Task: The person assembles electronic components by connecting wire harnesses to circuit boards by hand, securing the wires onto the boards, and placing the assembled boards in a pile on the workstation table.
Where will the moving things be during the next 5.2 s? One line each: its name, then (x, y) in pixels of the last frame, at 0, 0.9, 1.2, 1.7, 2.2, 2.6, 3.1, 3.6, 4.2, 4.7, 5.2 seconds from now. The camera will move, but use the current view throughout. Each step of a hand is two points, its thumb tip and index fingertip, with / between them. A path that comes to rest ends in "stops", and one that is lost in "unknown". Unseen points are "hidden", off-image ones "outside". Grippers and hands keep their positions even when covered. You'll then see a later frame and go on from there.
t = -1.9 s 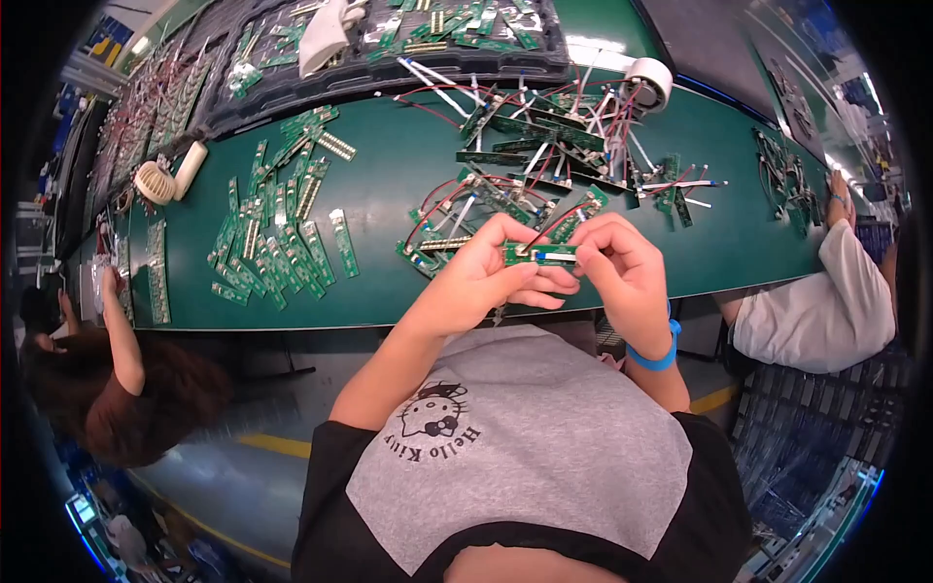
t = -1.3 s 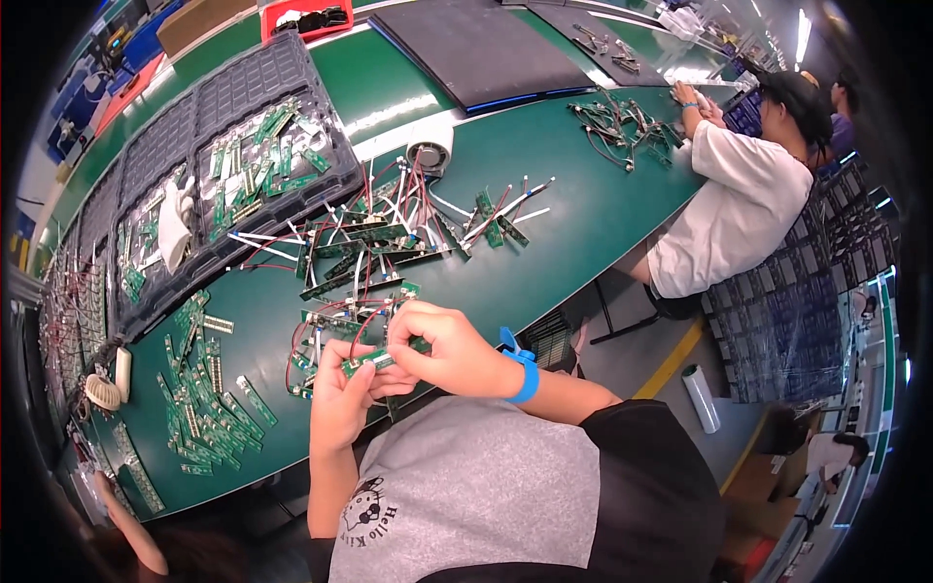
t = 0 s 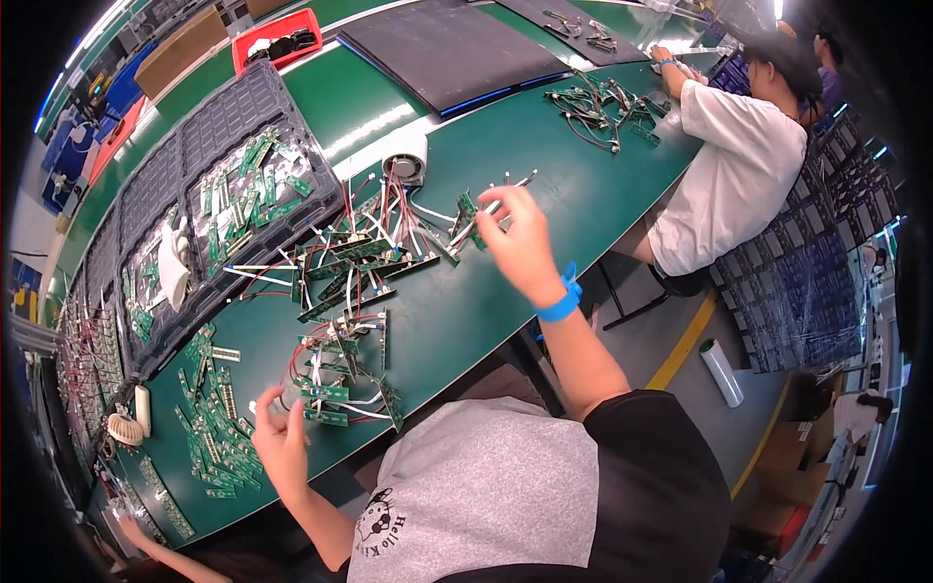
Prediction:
green circuit board with red wire and ribbon cable: (469, 226) (462, 239) (488, 221) (475, 257) (481, 274) (475, 266) (459, 303) (437, 325) (401, 359) (402, 367) hidden
small green circuit board strip: hidden hidden hidden hidden hidden hidden (209, 425) (294, 402) (371, 350) (379, 339) (381, 333)
left hand: (298, 405)/(284, 394) (246, 430)/(233, 434) (249, 435)/(239, 440) (254, 431)/(244, 439) (241, 428)/(238, 438) (219, 433)/(219, 439) (221, 425)/(217, 432) (300, 410)/(296, 378) (375, 359)/(383, 345) (370, 354)/(386, 338) (380, 355)/(381, 332)
right hand: (477, 221)/(481, 206) (491, 197)/(491, 192) (501, 190)/(512, 163) (480, 214)/(480, 212) (486, 237)/(489, 237) (474, 244)/(470, 240) (454, 262)/(446, 260) (424, 294)/(410, 298) (398, 330)/(382, 332) (395, 336)/(383, 330) (401, 345)/(398, 339)

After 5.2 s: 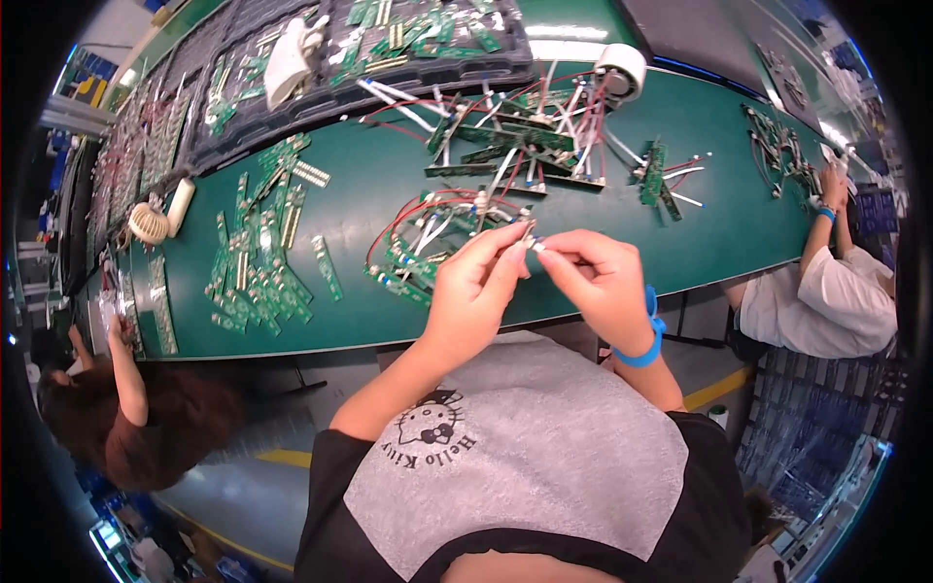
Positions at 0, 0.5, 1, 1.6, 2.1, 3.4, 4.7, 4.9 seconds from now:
small green circuit board strip: (526, 233) (516, 240) (522, 242) (521, 248) (523, 254) (514, 255) (512, 241) (508, 251)
left hand: (516, 256)/(524, 233) (508, 257)/(517, 225) (514, 268)/(527, 227) (508, 275)/(528, 233) (507, 278)/(533, 243) (513, 265)/(515, 251) (498, 257)/(502, 221) (497, 275)/(506, 234)
right hand: (546, 258)/(544, 250) (529, 255)/(526, 229) (541, 254)/(548, 195) (544, 264)/(552, 176) (539, 272)/(548, 187) (539, 261)/(538, 263) (569, 275)/(558, 261) (583, 264)/(574, 252)

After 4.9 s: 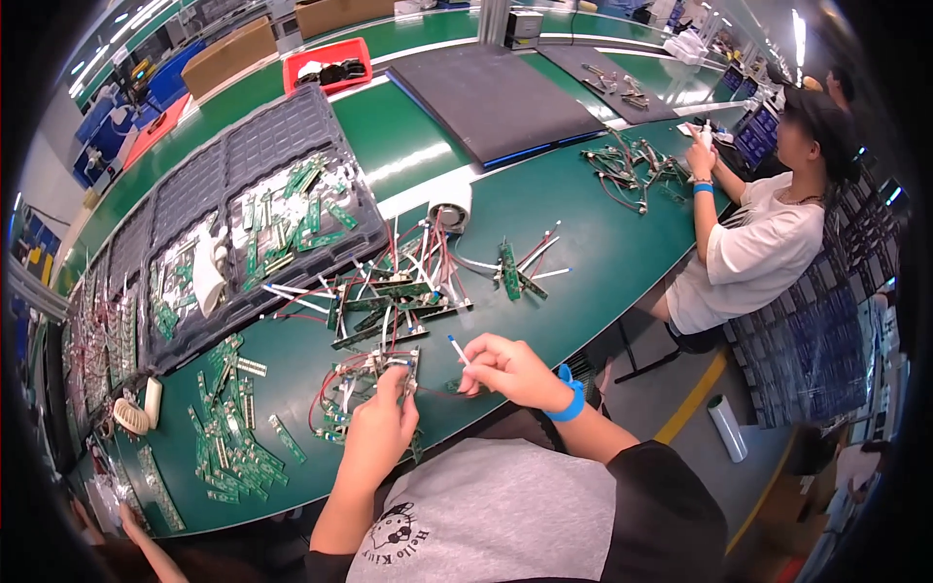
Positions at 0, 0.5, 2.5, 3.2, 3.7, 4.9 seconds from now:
green circuit board with red wire and ribbon cable: (455, 388) (467, 386) (465, 405) (455, 406) (442, 411) (363, 412)
small green circuit board strip: (410, 382) (416, 380) (421, 390) (420, 394) (409, 396) (337, 427)
left hand: (410, 402)/(403, 370) (412, 392)/(400, 371) (402, 392)/(396, 382) (416, 398)/(401, 388) (401, 396)/(385, 390) (318, 407)/(306, 405)
right hand: (470, 369)/(461, 362) (467, 351)/(463, 359) (444, 390)/(448, 394) (440, 392)/(446, 397) (425, 400)/(430, 401) (577, 191)/(583, 187)

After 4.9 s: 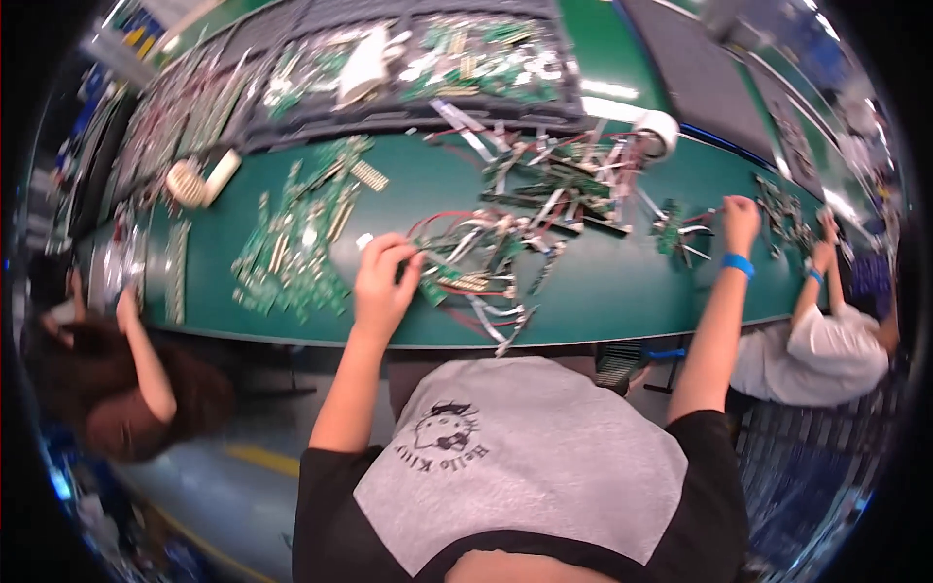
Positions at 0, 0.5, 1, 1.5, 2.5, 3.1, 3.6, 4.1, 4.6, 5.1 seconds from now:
green circuit board with red wire and ribbon cable: (672, 233) (712, 198) (687, 250) (569, 296) (553, 305) (545, 311) hidden hidden hidden (548, 320)
small green circuit board strip: hidden hidden (337, 208) (465, 237) (554, 261) (542, 277) (539, 280) (507, 273) stops
left hand: (418, 257)/(409, 250) (328, 257)/(317, 245) (342, 223)/(324, 225) (463, 271)/(451, 266) (536, 299)/(551, 258) (528, 298)/(534, 278) (529, 298)/(530, 295) (500, 280)/(504, 279) stops
right hand: (726, 197)/(732, 197) (777, 180)/(772, 179) (776, 224)/(774, 209) (621, 258)/(606, 245) (563, 276)/(564, 283) (553, 286)/(557, 295) (552, 293)/(553, 304) (567, 283)/(560, 260) (559, 304)/(541, 296) (558, 303)/(530, 289)

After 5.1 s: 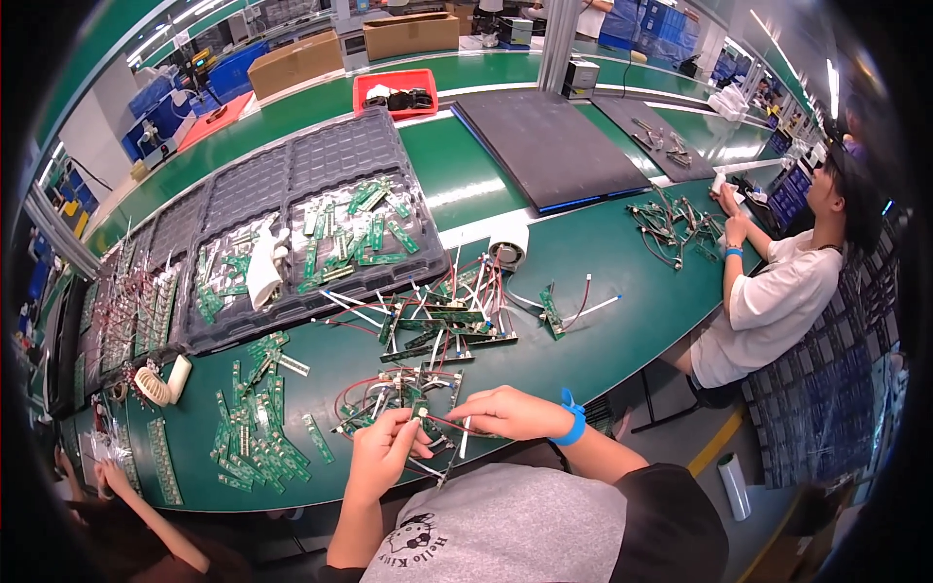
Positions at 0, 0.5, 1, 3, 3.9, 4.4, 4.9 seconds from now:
green circuit board with red wire and ribbon cable: (488, 430) (500, 411) (486, 415) (501, 433) (503, 433) (507, 434) (486, 414)
small green circuit board strip: (418, 412) (442, 428) (436, 435) (447, 425) (449, 426) (452, 426) (398, 432)
left hand: (415, 425)/(418, 417) (436, 441)/(432, 427) (442, 447)/(434, 432) (422, 427)/(428, 419) (425, 428)/(429, 421) (433, 430)/(433, 421) (399, 428)/(391, 421)
right hand: (475, 420)/(447, 417) (483, 391)/(475, 382) (490, 402)/(485, 401) unknown

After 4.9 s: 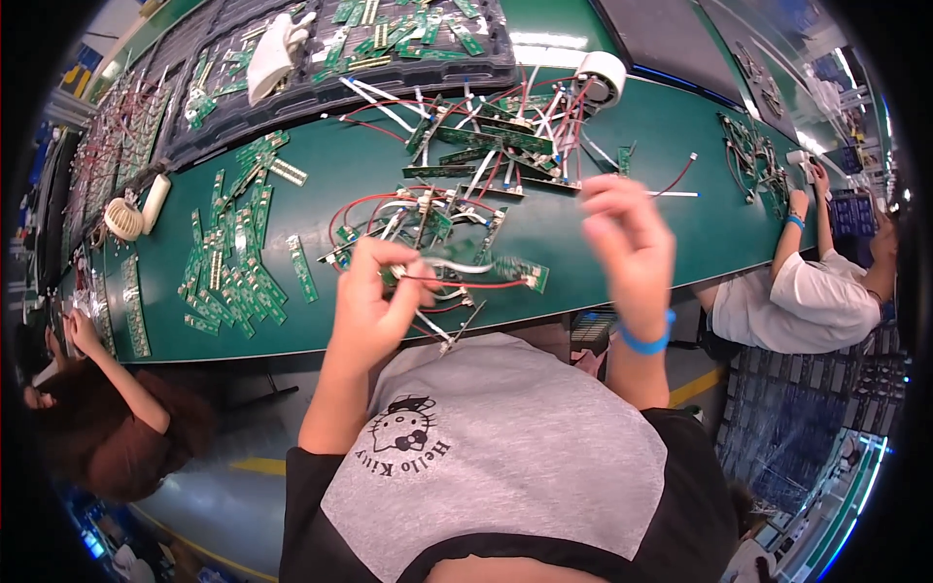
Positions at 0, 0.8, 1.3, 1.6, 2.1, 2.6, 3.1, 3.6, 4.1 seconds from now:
green circuit board with red wire and ribbon cable: (520, 273) (423, 268) hidden hidden hidden hidden hidden hidden hidden
small green circuit board strip: (407, 271) (371, 272) hidden hidden hidden hidden hidden hidden hidden
green circuit board with red wire and ribbon cable: (624, 160) (624, 160) (610, 237) hidden hidden hidden (519, 256) (530, 283) (514, 261)
small green circuit board strip: hidden (260, 194) (266, 158) (333, 178) (472, 232) (490, 231) (502, 231) (504, 240) (499, 224)
left hand: (416, 269)/(406, 257) (268, 200)/(258, 207) (269, 177)/(259, 185) (336, 193)/(311, 212) (466, 256)/(477, 224) (485, 267)/(487, 218) (488, 268)/(498, 215) (497, 282)/(513, 230) (484, 247)/(495, 218)
right hand: (588, 220)/(590, 210) (692, 161)/(687, 148) (650, 189)/(625, 188) (542, 222)/(524, 225) (494, 246)/(478, 246) (502, 238)/(498, 238) (514, 237)/(518, 247) (521, 250)/(528, 264) (520, 245)/(505, 238)

